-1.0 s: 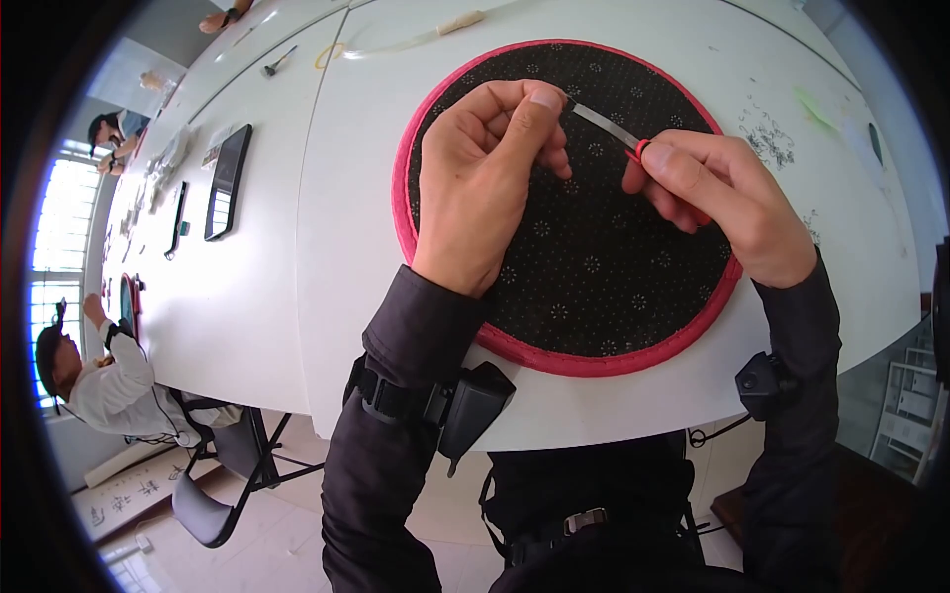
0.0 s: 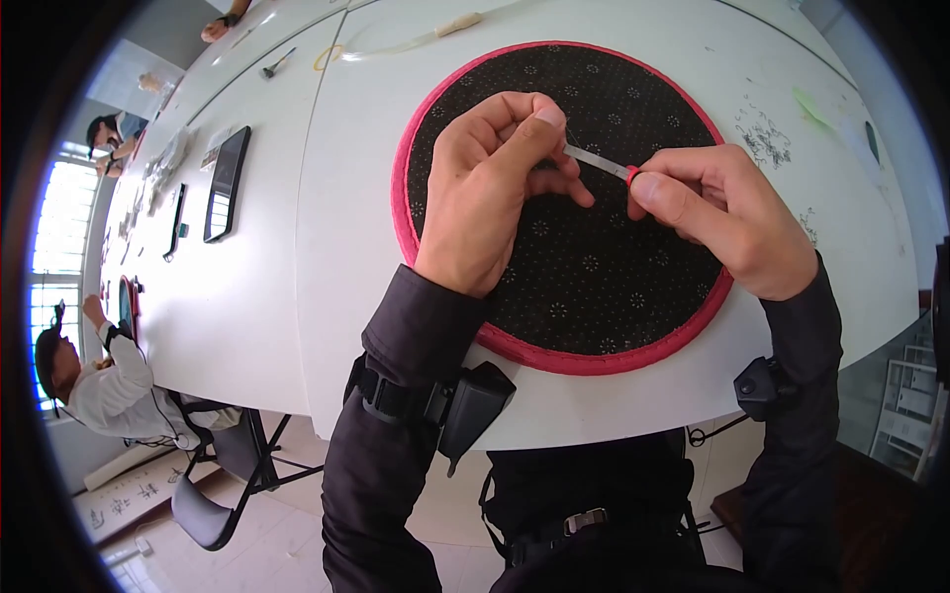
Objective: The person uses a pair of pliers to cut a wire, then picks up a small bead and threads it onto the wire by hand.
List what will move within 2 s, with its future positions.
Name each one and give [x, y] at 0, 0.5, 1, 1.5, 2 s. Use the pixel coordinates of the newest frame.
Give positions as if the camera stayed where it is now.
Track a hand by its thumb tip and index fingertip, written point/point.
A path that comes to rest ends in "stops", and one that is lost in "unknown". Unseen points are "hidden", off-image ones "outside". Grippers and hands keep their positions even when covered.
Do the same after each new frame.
red-handled needle-nose pliers: [631, 175] [666, 104] [646, 180] [660, 190] [660, 190]
thin metal wire: [566, 141] [582, 102] [493, 65] [634, 127] [635, 125]
left hand: [552, 108]/[571, 121] [546, 90]/[577, 100] [464, 62]/[484, 58] [603, 146]/[610, 114] [617, 146]/[621, 119]
right hand: [640, 187]/[645, 221] [683, 118]/[657, 129] [656, 191]/[652, 164] [663, 110]/[622, 115] [664, 109]/[629, 120]

